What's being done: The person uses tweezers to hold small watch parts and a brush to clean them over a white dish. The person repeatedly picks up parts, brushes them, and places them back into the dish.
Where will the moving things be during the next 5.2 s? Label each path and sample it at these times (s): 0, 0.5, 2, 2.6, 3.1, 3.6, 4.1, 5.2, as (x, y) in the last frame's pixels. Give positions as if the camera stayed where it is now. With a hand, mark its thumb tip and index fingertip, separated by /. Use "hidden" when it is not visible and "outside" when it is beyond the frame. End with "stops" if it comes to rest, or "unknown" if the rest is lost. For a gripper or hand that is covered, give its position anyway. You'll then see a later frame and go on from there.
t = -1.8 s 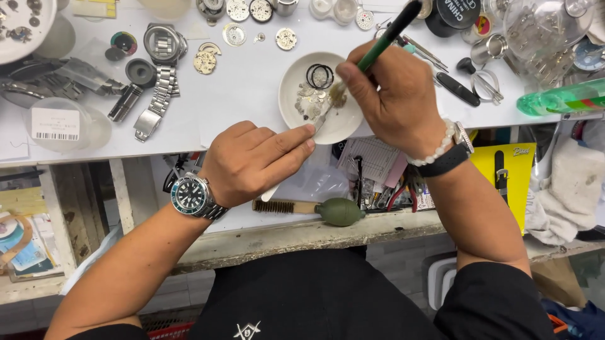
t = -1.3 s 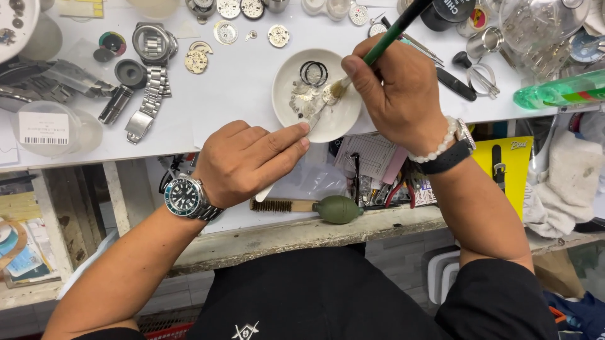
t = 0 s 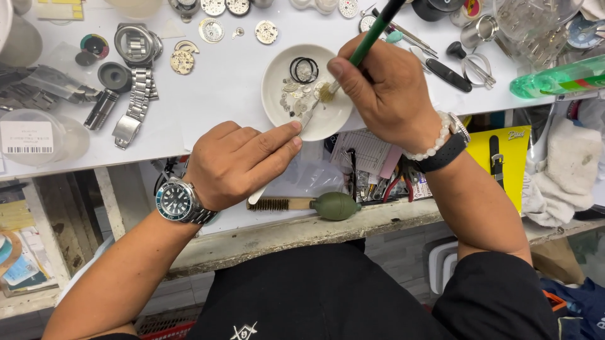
green-handled brush: (365, 45) (376, 51) (396, 67) (390, 47) (371, 46) (367, 50) (368, 50) (362, 50)
metal tweezers: (285, 149) (285, 150) (243, 76) (284, 149) (290, 150) stops
left hand: (289, 140)/(294, 141) (289, 140)/(293, 141) (270, 78)/(260, 79) (287, 146)/(294, 135) (294, 146)/(297, 146) stops
right hand: (336, 63)/(338, 67) (340, 65)/(345, 70) (360, 72)/(358, 77) (353, 58)/(354, 63) (339, 62)/(338, 65) (329, 74)/(329, 77) (330, 74)/(334, 74) (334, 71)/(333, 75)

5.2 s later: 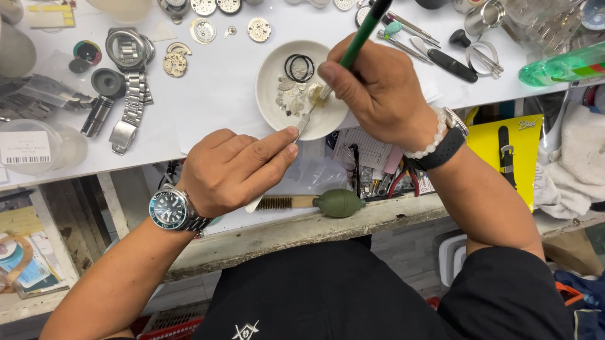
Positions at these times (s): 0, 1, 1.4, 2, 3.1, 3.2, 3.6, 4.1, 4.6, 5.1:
green-handled brush: (355, 45) (356, 41) (360, 52) (356, 50) (383, 76) (389, 67) (438, 77) (432, 50) (431, 51) (432, 56)
metal tweezers: (283, 154) (285, 154) (284, 156) (285, 156) (235, 75) (235, 77) (236, 79) outside (183, 5) (247, 87)
round metal watch movement plate: (316, 93) (318, 94) (317, 93) (318, 93) (313, 91) (313, 90) (315, 90) (282, 17) (277, 25) (277, 25)
left hand: (288, 149)/(288, 149) (288, 151)/(288, 151) (288, 149)/(288, 149) (290, 149)/(290, 151) (259, 74)/(249, 74) (259, 76)/(249, 75) (260, 77)/(250, 77) outside (212, 3)/(200, 3) (272, 80)/(260, 70)
right hand: (326, 69)/(328, 72) (329, 53)/(333, 55) (329, 70)/(327, 75) (326, 70)/(332, 75) (344, 80)/(342, 79) (351, 75)/(351, 79) (387, 74)/(376, 76) (407, 49)/(384, 58) stops

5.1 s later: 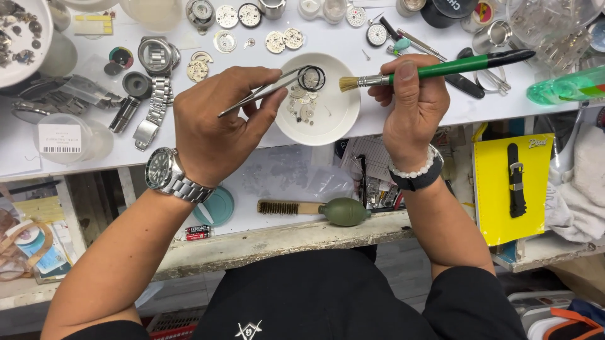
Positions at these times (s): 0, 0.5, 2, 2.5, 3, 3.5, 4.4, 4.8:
green-handled brush: (436, 70) (430, 79) (377, 81) (403, 68) (358, 84) (366, 90) (358, 82) (385, 72)
metal tweezers: (261, 93) (249, 88) (194, 115) (255, 117) (266, 114) (261, 114) stops
thin black ring: (309, 77) (315, 78) (288, 104) (311, 117) (318, 113) (317, 113) (318, 110) (316, 116)
left hand: (284, 87)/(273, 77) (275, 81)/(263, 75) (232, 104)/(215, 97) (276, 112)/(270, 111) (282, 107)/(273, 114) (282, 107)/(272, 109) (279, 111)/(272, 112) (278, 112)/(270, 115)
right hand: (412, 66)/(390, 71) (390, 75)/(383, 76) (328, 86)/(326, 82) (358, 75)/(358, 74) (324, 90)/(330, 91) (325, 99)/(325, 97) (324, 87)/(328, 94) (343, 81)/(344, 85)

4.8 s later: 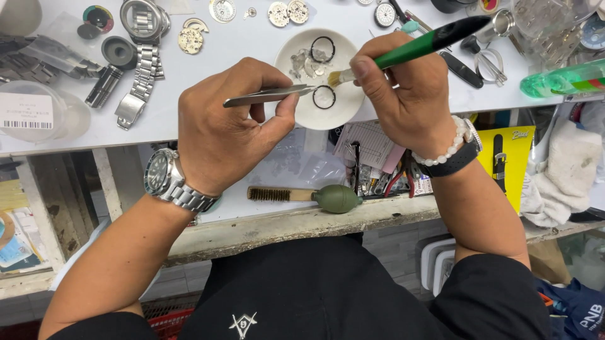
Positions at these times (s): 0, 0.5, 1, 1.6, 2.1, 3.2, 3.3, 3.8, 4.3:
green-handled brush: (406, 52) (382, 63) (385, 71) (389, 68) (383, 68) (392, 68) (382, 73) (408, 57) (397, 66)
right hand: (361, 60)/(360, 65) (345, 71)/(344, 71) (340, 86)/(336, 86) (346, 81)/(344, 88) (348, 81)/(348, 86) (348, 80)/(346, 86) (340, 86)/(336, 85) (360, 66)/(356, 71) (354, 76)/(353, 81)

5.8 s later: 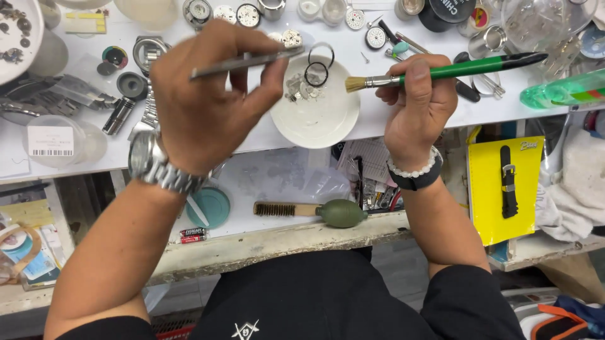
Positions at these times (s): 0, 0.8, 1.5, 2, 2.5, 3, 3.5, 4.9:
green-handled brush: (444, 72) (444, 74) (413, 96) (385, 74) (408, 79) (384, 94) (360, 103) (360, 102)
metal tweezers: (251, 60) (263, 99) (231, 101) (226, 109) (258, 113) (220, 97) (264, 113) (259, 119)
thin black ring: (320, 56) (316, 43) stops
thin black ring: (316, 75) (316, 75) (305, 105) (301, 112) (313, 116) (300, 103) (317, 118) (318, 117)
left hand: (282, 47)/(267, 49) (286, 85)/(277, 77) (264, 96)/(248, 96) (257, 105)/(244, 106) (282, 108)/(270, 110) (253, 90)/(238, 97) (287, 109)/(273, 111) (280, 116)/(269, 119)
right hand: (423, 66)/(402, 72) (418, 68)/(397, 73) (372, 95)/(366, 101) (343, 79)/(345, 81) (359, 86)/(360, 90) (338, 101)/(337, 102) (326, 105)/(329, 105) (326, 105)/(325, 102)

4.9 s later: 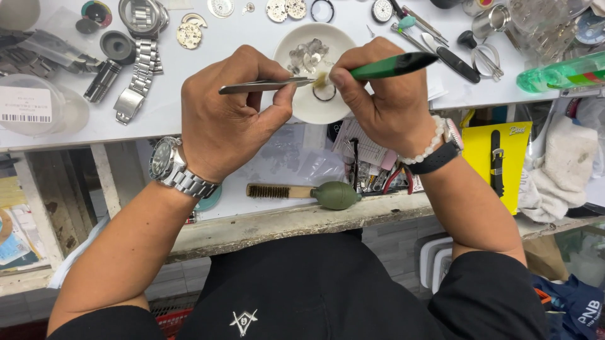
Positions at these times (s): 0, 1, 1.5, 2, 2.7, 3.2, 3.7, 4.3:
green-handled brush: (375, 70) (375, 58) (377, 56) (380, 58) (387, 64) (382, 55) (381, 55) (383, 61)
metal tweezers: (268, 85) (278, 84) (276, 84) (281, 82) (277, 81) (277, 82) stops
left hand: (290, 83)/(279, 84) (300, 77)/(286, 82) (297, 79)/(285, 82) (300, 76)/(290, 80) (298, 77)/(283, 83) stops
right hand: (339, 72)/(337, 70) (342, 66)/(343, 66) (345, 65)/(347, 70) (345, 65)/(350, 68) (344, 74)/(337, 77) (348, 61)/(349, 62) (340, 75)/(340, 78) (341, 68)/(340, 66)

